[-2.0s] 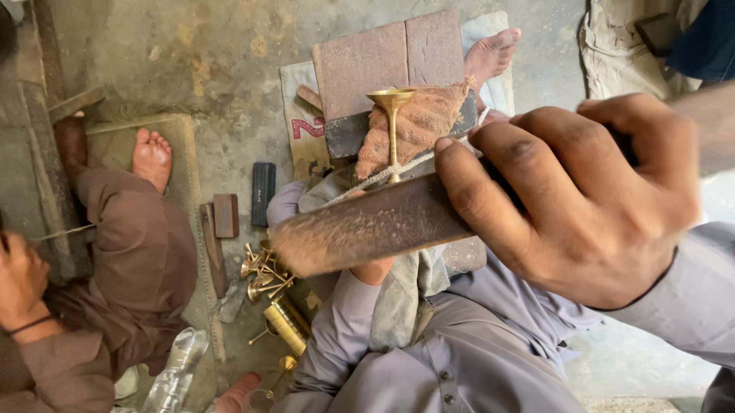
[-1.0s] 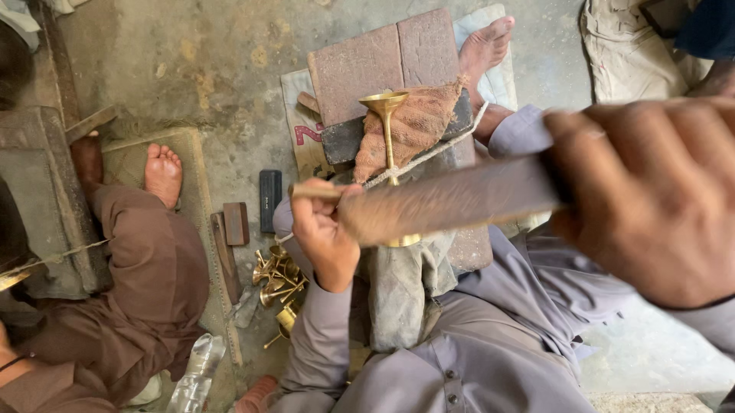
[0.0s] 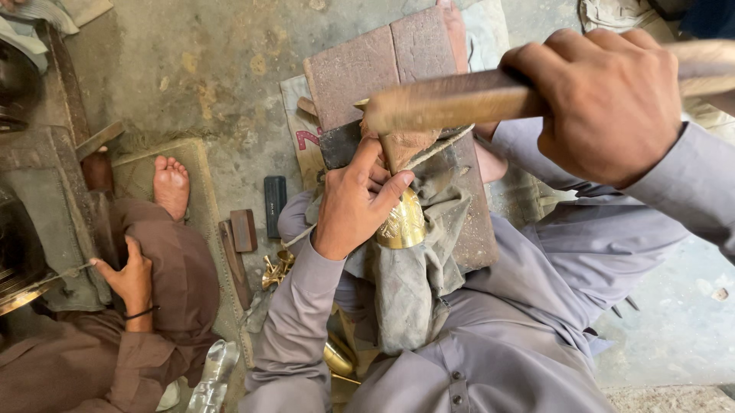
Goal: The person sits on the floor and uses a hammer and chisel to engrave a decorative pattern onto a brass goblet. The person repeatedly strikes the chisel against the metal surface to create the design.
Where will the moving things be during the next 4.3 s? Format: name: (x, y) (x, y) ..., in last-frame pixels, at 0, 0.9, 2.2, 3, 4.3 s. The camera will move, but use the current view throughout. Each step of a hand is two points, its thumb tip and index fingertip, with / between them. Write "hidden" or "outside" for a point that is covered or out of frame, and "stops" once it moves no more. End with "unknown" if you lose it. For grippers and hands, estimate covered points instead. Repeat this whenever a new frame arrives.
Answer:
wooden mallet stick: (551, 87) (543, 84) (600, 126) (602, 134) (599, 88)
metal chisel: (388, 158) (395, 154) (400, 168) (409, 160) (430, 167)
left hand: (408, 174)/(390, 147) (412, 176)/(395, 157) (423, 189)/(390, 184) (422, 185)/(413, 156) (434, 194)/(425, 173)
right hand: (530, 97)/(523, 65) (545, 93)/(539, 55) (571, 143)/(571, 89) (597, 144)/(588, 100) (552, 144)/(566, 126)

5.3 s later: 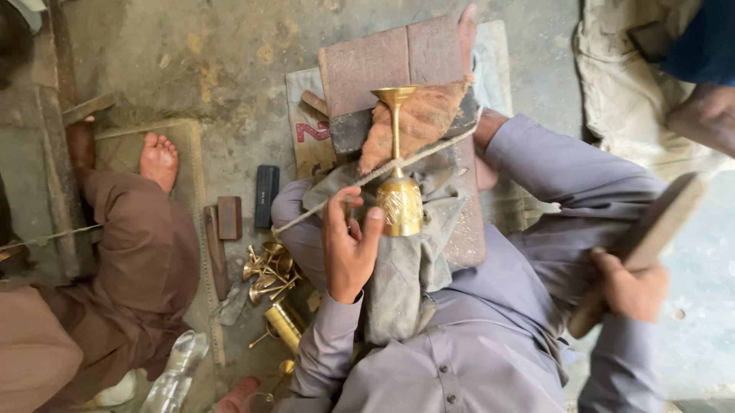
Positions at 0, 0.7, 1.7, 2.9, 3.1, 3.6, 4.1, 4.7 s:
wooden mallet stick: (637, 252) (579, 248) (613, 253) (515, 164) (496, 187) (508, 215) (555, 229) (560, 199)
metal chisel: (348, 210) hidden (315, 204) (335, 165) (282, 207) (285, 242) (438, 202) (459, 199)
engraved brass goblet: (397, 166) (378, 172) (378, 184) (378, 184) (379, 182) (371, 171) stops
left hand: (376, 211)/(357, 192) (371, 218)/(374, 194) (340, 216)/(322, 202) (354, 181)/(340, 165) (307, 215)/(293, 204) (305, 246)/(299, 239) (446, 230)/(445, 189) (453, 221)/(459, 203)
right hand: (598, 249)/(610, 254) (550, 259)/(576, 242) (575, 255)/(593, 245) (519, 156)/(502, 141) (468, 174)/(464, 151) (502, 205)/(481, 183) (537, 269)/(553, 256) (554, 233)/(554, 203)

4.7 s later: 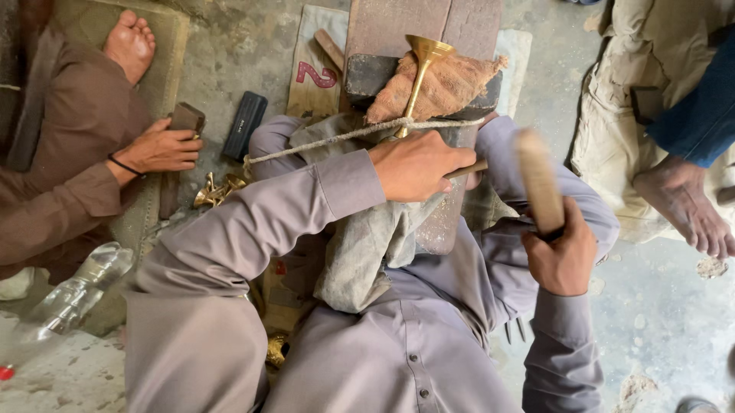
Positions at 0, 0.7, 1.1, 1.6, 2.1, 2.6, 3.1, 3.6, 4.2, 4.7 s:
wooden mallet stick: (544, 201) (573, 223) (557, 244) (583, 158) (536, 148) (549, 177) (584, 158) (555, 166) (530, 187) (536, 210)
metal chisel: (464, 171) (457, 155) (377, 144) (407, 150) (402, 160) (405, 157) (424, 159) (416, 155) (396, 170) (410, 157)
left hand: (451, 191)/(462, 175) (459, 180)/(460, 159) (393, 161)/(377, 149) (414, 171)/(403, 142) (414, 172)/(399, 153) (413, 174)/(402, 154) (425, 175)/(422, 149) (417, 170)/(413, 148) (412, 180)/(406, 163) (419, 170)/(412, 148)
right hand: (529, 230)/(538, 204) (534, 250)/(550, 229) (523, 266)/(541, 245) (566, 190)/(595, 162) (565, 159)/(550, 134) (578, 199)/(571, 162) (584, 193)/(596, 161) (564, 187)/(570, 153) (534, 202)/(568, 161) (543, 224)/(545, 186)

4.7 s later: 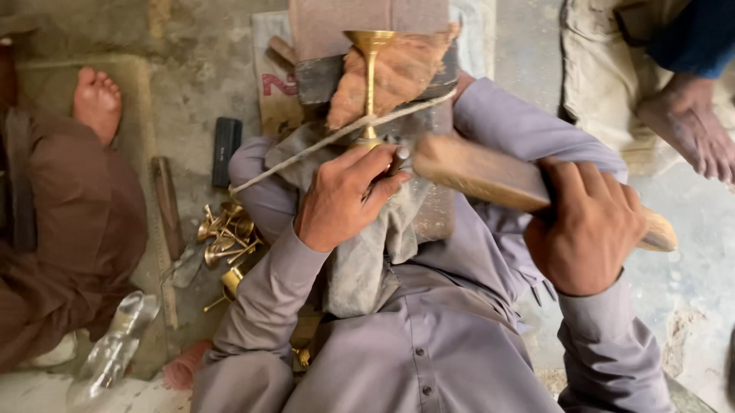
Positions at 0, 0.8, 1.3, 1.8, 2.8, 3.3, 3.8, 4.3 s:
wooden mallet stick: (540, 192) (558, 151) (559, 175) (580, 153) (609, 150) (595, 171) (613, 151) (602, 165)
metal chisel: (394, 164) (441, 154) (449, 158) (453, 157) (458, 158) (462, 158) stops
left hand: (406, 177)/(394, 154) (434, 176)/(439, 152) (441, 185)/(438, 156) (445, 182)/(443, 151) (450, 186)/(445, 154) (453, 189)/(455, 156) (453, 190)/(460, 151) (452, 192)/(472, 152)
right hand: (550, 204)/(545, 164) (540, 200)/(562, 164) (558, 200)/(570, 162) (559, 199)/(572, 165) (576, 199)/(593, 159) (601, 197)/(610, 146) (593, 199)/(619, 148) (599, 195)/(607, 154)

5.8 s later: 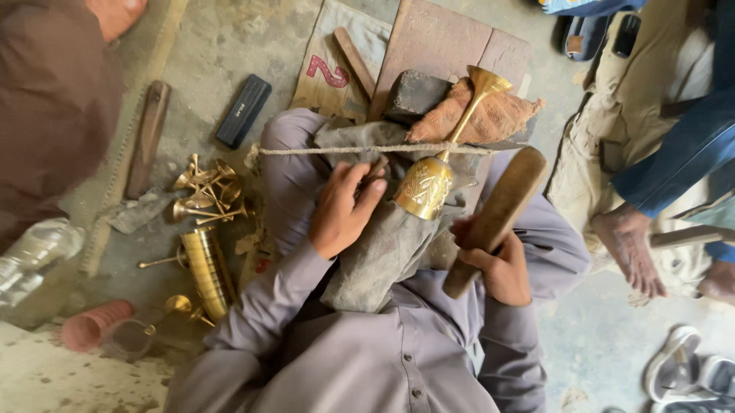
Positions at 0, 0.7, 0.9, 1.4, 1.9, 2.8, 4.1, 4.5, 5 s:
wooden mallet stick: (494, 224) (503, 266) (517, 250) (531, 223) (529, 219) (534, 215) (552, 220) (552, 223) (548, 243)
metal chisel: (374, 172) (477, 172) (479, 176) (476, 168) (472, 170) (477, 175) (477, 181) (478, 182) (482, 185)
left hand: (385, 184)/(376, 172) (473, 194)/(474, 160) (464, 196)/(477, 169) (465, 179)/(465, 168) (457, 182)/(462, 166) (460, 195)/(470, 169) (463, 199)/(469, 175) (467, 202)/(472, 177) (470, 205)/(483, 182)
right hand: (468, 258)/(468, 221) (479, 278)/(497, 260) (493, 269)/(512, 249) (525, 234)/(540, 205) (522, 238)/(538, 205) (528, 240)/(545, 208) (533, 255)/(551, 226) (540, 258)/(555, 225) (548, 256)/(563, 228)

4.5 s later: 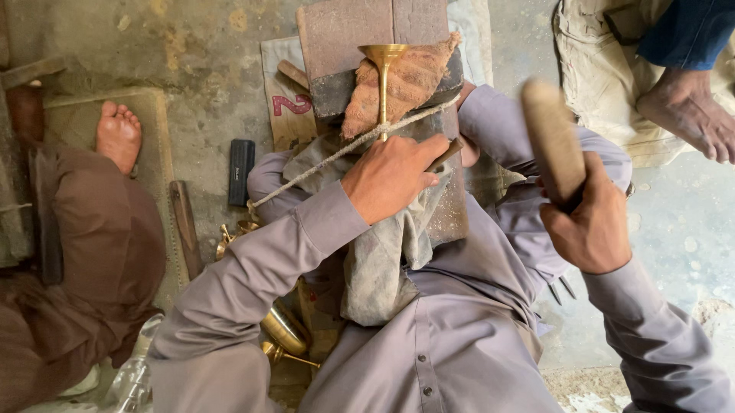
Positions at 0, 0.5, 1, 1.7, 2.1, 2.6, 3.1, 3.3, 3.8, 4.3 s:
wooden mallet stick: (559, 161) (560, 185) (566, 170) (582, 156) (597, 150) (575, 174) (597, 157) (587, 162) (603, 138) (601, 126)
metal chisel: (444, 155) (448, 157) (453, 157) (457, 158) (459, 159) (463, 163) (455, 157) (457, 160) stops
left hand: (442, 180)/(435, 154) (445, 181)/(448, 154) (446, 180)/(440, 153) (448, 183)/(442, 156) (450, 184)/(446, 156) (454, 189)/(455, 153) (448, 182)/(450, 156) (445, 174)/(453, 149) (453, 184)/(454, 157) (453, 193)/(451, 158)
right hand: (559, 204)/(563, 162) (566, 200)/(570, 163) (566, 197)/(570, 158) (570, 201)/(575, 163) (581, 198)/(583, 160) (583, 200)/(596, 161) (590, 191)/(594, 144) (601, 189)/(594, 142) (598, 181)/(595, 134) (583, 181)/(585, 137)

